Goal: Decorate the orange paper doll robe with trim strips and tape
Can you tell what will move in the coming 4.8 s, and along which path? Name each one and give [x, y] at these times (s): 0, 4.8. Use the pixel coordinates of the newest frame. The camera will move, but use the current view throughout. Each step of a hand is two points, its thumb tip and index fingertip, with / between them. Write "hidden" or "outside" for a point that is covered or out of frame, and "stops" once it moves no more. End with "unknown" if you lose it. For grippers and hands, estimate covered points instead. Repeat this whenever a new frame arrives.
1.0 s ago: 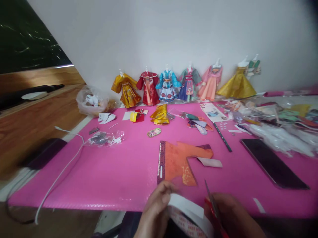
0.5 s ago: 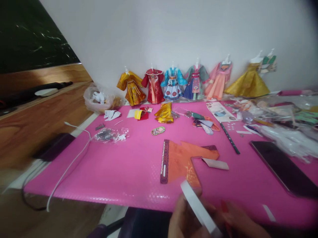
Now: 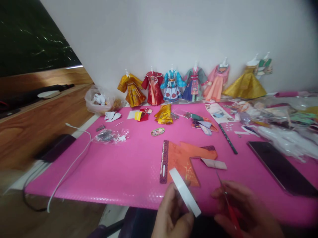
white tape roll: [184, 193] outside
red-handled scissors: [230, 208] [270, 228]
green dotted pencil: [228, 138] outside
left hand: [196, 214]/[189, 178] outside/[141, 213]
right hand: [216, 211]/[222, 186] outside

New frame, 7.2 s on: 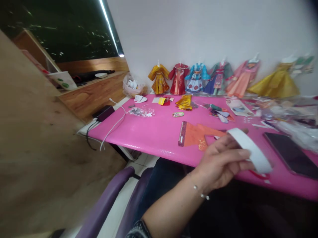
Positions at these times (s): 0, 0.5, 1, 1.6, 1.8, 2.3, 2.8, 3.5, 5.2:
white tape roll: [249, 151] [246, 161] [222, 167] [224, 168] [223, 169] [224, 170] [226, 173] [225, 174] [164, 124]
left hand: [254, 154]/[251, 133] [271, 178]/[252, 158] [234, 185]/[227, 153] [234, 182]/[228, 152] [233, 182]/[226, 153] [235, 184]/[229, 154] [235, 187]/[230, 158] [234, 187]/[229, 158] [170, 129]/[168, 128]

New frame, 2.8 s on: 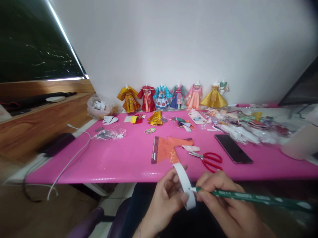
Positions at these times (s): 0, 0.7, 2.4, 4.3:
white tape roll: [183, 186] [184, 187] [136, 145] [132, 149]
green dotted pencil: [251, 198] [249, 191] [231, 107] hidden
left hand: [191, 198]/[188, 170] [192, 197]/[188, 169] [142, 150]/[141, 148] [166, 140]/[192, 131]
right hand: [202, 188]/[205, 198] [203, 190]/[205, 200] [206, 123]/[209, 127] [184, 119]/[181, 119]

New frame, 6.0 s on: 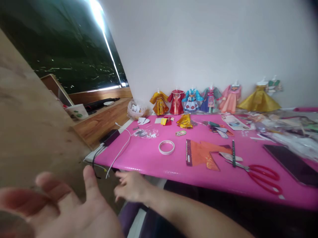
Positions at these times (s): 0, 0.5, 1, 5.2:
right hand: [112, 192]/[112, 180] [130, 166]/[127, 179] [150, 164]/[139, 162] [293, 125]/[283, 119]

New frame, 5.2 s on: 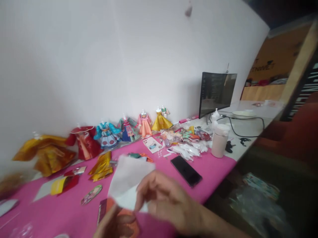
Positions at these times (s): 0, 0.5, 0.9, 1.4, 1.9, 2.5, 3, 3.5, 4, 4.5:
white tissue: [129, 182] outside outside outside outside outside outside outside outside outside
right hand: [149, 204]/[143, 194] outside outside [149, 194]/[142, 190] [142, 154]/[137, 155] [140, 153]/[135, 154] unknown

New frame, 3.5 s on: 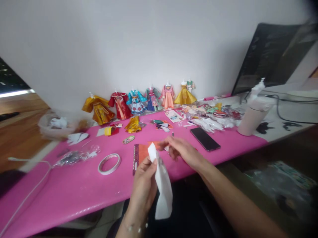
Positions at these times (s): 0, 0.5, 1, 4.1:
white tissue: [162, 182] [196, 184] [165, 213] [304, 169]
left hand: [164, 160]/[161, 157] [134, 160]/[165, 152] [138, 161]/[170, 152] unknown
right hand: [164, 139]/[161, 145] [186, 164]/[185, 165] [159, 187]/[155, 195] outside/[304, 127]

